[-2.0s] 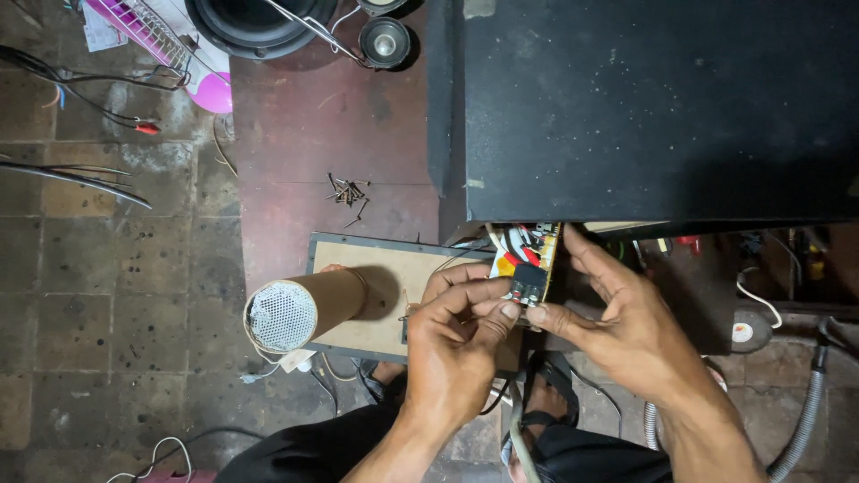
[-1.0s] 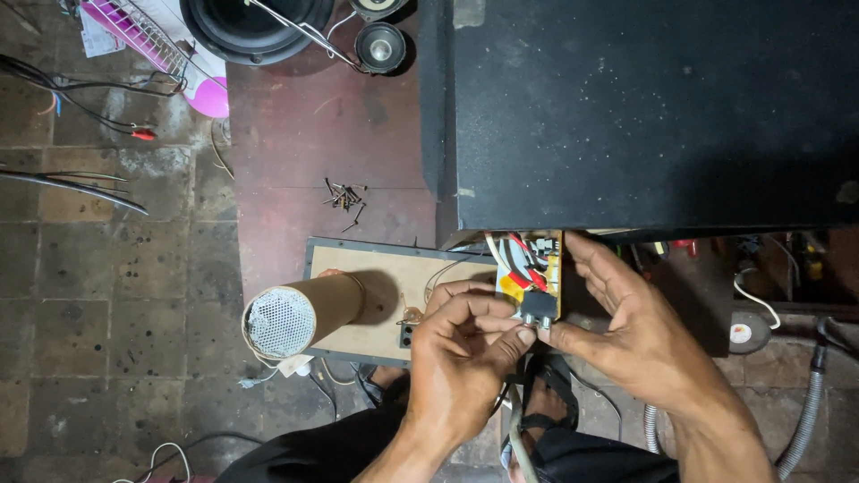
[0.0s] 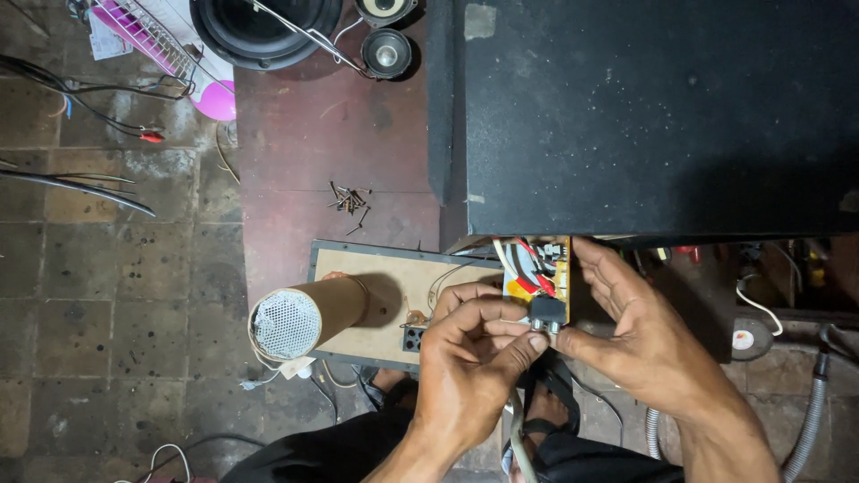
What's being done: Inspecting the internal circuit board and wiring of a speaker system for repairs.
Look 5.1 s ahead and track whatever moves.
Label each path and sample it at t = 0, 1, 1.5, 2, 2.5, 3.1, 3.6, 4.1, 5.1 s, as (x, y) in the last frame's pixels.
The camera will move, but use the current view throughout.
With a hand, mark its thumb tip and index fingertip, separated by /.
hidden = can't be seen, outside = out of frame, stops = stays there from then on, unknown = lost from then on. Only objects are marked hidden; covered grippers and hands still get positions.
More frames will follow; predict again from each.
amplifier circuit board with red and white wires: (538, 279) (536, 278) (531, 272) (545, 269) (552, 267) (560, 262) (560, 271) stops
black and white speaker cable with plug: (315, 38) (315, 38) (315, 38) (315, 38) (315, 38) (315, 38) (315, 38) (315, 38) (302, 21)
left hand: (544, 335)/(527, 314) (544, 332)/(529, 311) (543, 336)/(525, 307) (548, 336)/(529, 291) (552, 338)/(529, 290) (540, 336)/(522, 292) (516, 357)/(507, 321) (509, 387)/(510, 414) outside
right hand: (555, 340)/(560, 239) (552, 338)/(563, 239) (548, 328)/(562, 236) (547, 314)/(573, 229) (547, 304)/(558, 235) (553, 305)/(553, 254) (566, 318)/(571, 281) (616, 362)/(629, 392) (593, 310)/(595, 305)

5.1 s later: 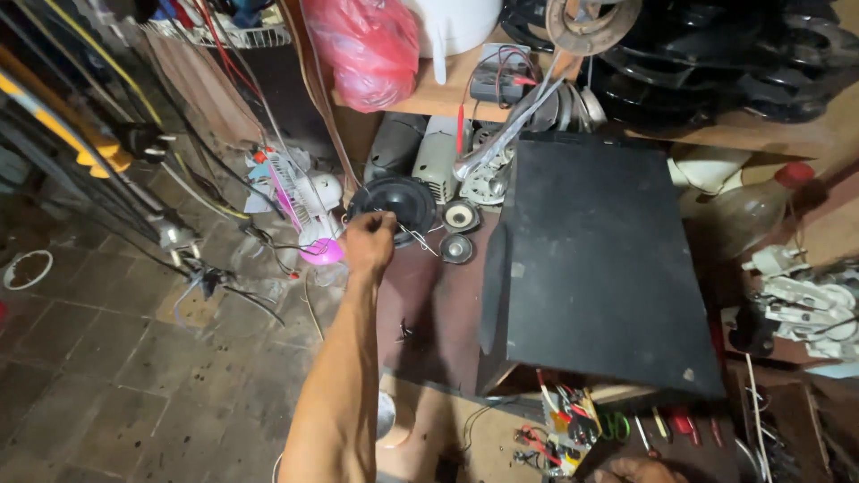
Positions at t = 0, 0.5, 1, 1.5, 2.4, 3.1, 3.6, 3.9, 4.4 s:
black and white speaker cable with plug: (408, 232) (408, 239) (431, 272) (523, 436) outside outside outside outside outside
left hand: (392, 217)/(390, 218) (378, 180)/(382, 203) (388, 241)/(403, 235) (519, 452)/(508, 443) outside (546, 450)/(549, 435) (567, 474)/(551, 418) (557, 439)/(540, 408) (581, 438)/(539, 408)
right hand: (601, 472)/(604, 470) (587, 460)/(586, 455) (636, 474)/(643, 466) outside/(637, 480) outside (605, 477)/(596, 464) (594, 469)/(590, 447) (591, 468)/(584, 440) (593, 468)/(589, 451)

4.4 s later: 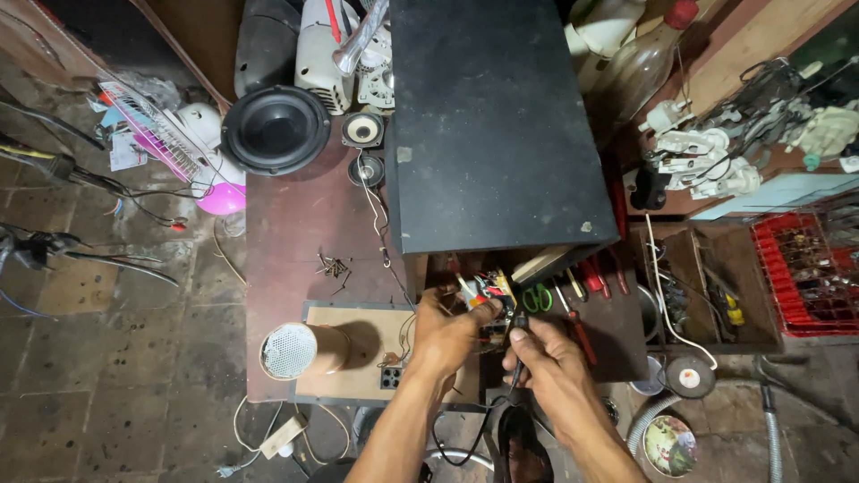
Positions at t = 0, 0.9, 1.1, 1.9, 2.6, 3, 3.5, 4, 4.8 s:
amplifier circuit board with red and white wires: (486, 294) (486, 295) (486, 295) (488, 294) (486, 296) (485, 299) (474, 329) (466, 343) (487, 311)
black and white speaker cable with plug: (515, 372) (515, 391) (518, 390) (525, 387) (522, 391) (507, 401) (498, 406) stops
left hand: (498, 306)/(460, 291) (488, 309)/(466, 295) (488, 308)/(459, 296) (489, 307)/(464, 295) (496, 300)/(491, 297) (490, 306)/(458, 295) (471, 301)/(462, 308) (451, 327)/(447, 327) (448, 314)/(452, 300)
right hand: (515, 332)/(512, 319) (512, 349)/(504, 336) (511, 346)/(506, 335) (514, 344)/(509, 334) (510, 348)/(506, 336) (505, 367)/(499, 369) (493, 361)/(504, 341) (491, 371)/(493, 357) (486, 361)/(497, 335)

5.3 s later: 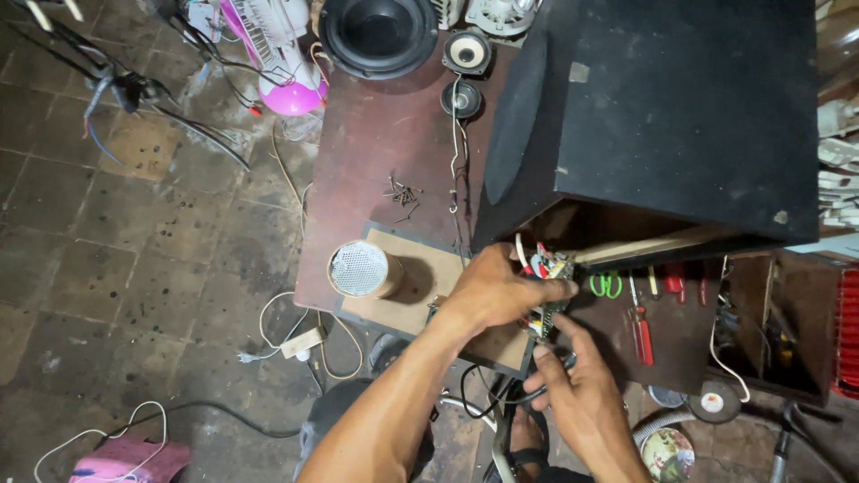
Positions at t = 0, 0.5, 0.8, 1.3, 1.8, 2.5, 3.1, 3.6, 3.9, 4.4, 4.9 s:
amplifier circuit board with red and white wires: (550, 286) (556, 285) (552, 283) (547, 275) (551, 272) (557, 268) (557, 269) (564, 268) (571, 270) (586, 289) (588, 286)
black and white speaker cable with plug: (534, 392) (549, 384) (540, 388) (544, 387) (549, 385) (552, 375) (553, 372) (545, 372) (543, 372) (556, 367) (551, 343)
left hand: (576, 292)/(554, 280) (571, 287)/(558, 281) (573, 282)/(555, 283) (580, 279)/(544, 294) (591, 288)/(560, 291) (593, 298)/(549, 275) (588, 300)/(536, 275) (599, 302)/(532, 265) (608, 304)/(566, 287) (585, 227)/(579, 269) (554, 220)/(582, 256)
right hand: (539, 347)/(557, 314) (557, 351)/(574, 334) (552, 356)/(566, 318) (544, 342)/(523, 334) (546, 335)/(521, 337) (549, 329)/(535, 338) (553, 328)/(536, 334) (550, 329)/(541, 327) (557, 331)/(544, 332) (569, 334)/(553, 336) (581, 352)/(599, 320)

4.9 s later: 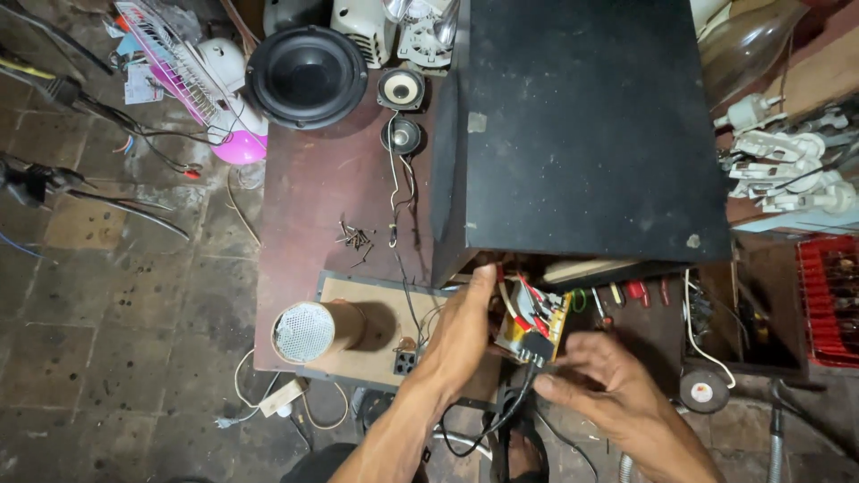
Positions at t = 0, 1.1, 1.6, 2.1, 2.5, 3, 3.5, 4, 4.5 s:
amplifier circuit board with red and white wires: (533, 323) (534, 325) (533, 330) (530, 327) (530, 329) (528, 331) (529, 330) (534, 338) (532, 341)
left hand: (485, 263)/(527, 289) (515, 305)/(498, 318) (525, 312)/(533, 321) (521, 314)/(527, 309) (532, 306)/(530, 308) (530, 316)/(524, 318) (520, 323)/(504, 335) (506, 313)/(492, 321) (530, 323)/(538, 320)
right hand: (544, 385)/(560, 345) (521, 374)/(553, 293) (519, 377)/(550, 295) (514, 377)/(548, 294) (511, 379)/(546, 291) (506, 382)/(547, 293) (500, 391)/(545, 300) (509, 392)/(560, 311) (511, 401)/(560, 315)

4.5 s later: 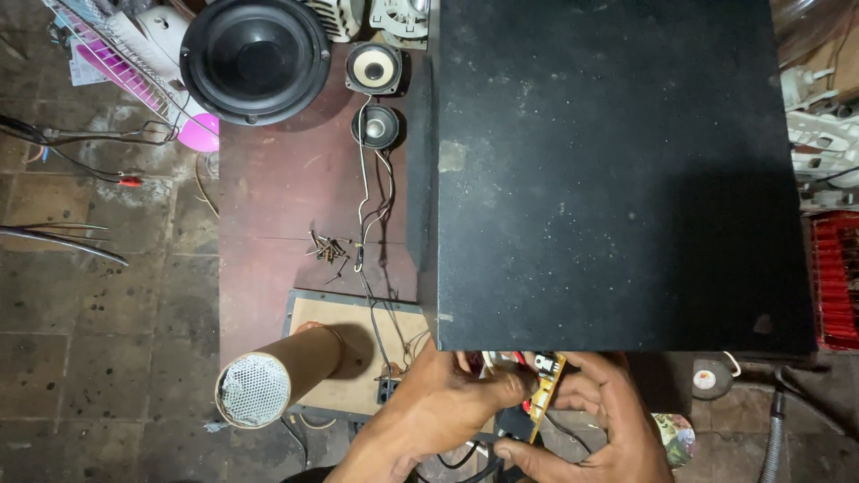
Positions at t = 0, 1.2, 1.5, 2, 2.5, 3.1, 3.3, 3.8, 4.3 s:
amplifier circuit board with red and white wires: (530, 392) (498, 381) (509, 381) (510, 381) (511, 380) (515, 382) (515, 381) (524, 386) (530, 384)
left hand: (528, 383)/(536, 371) (475, 368)/(517, 373) (493, 359)/(520, 375) (509, 355)/(513, 326) (508, 353)/(515, 337) (507, 357)/(513, 348) (506, 355)/(516, 340) (516, 353)/(525, 341) (511, 354)/(507, 374)
right hand: (505, 458)/(563, 351) (459, 420)/(532, 337) (473, 425)/(547, 327) (473, 425)/(547, 331) (475, 426)/(547, 328) (482, 429)/(551, 331) (487, 433)/(554, 332) (497, 437)/(562, 341) (508, 441)/(564, 338)

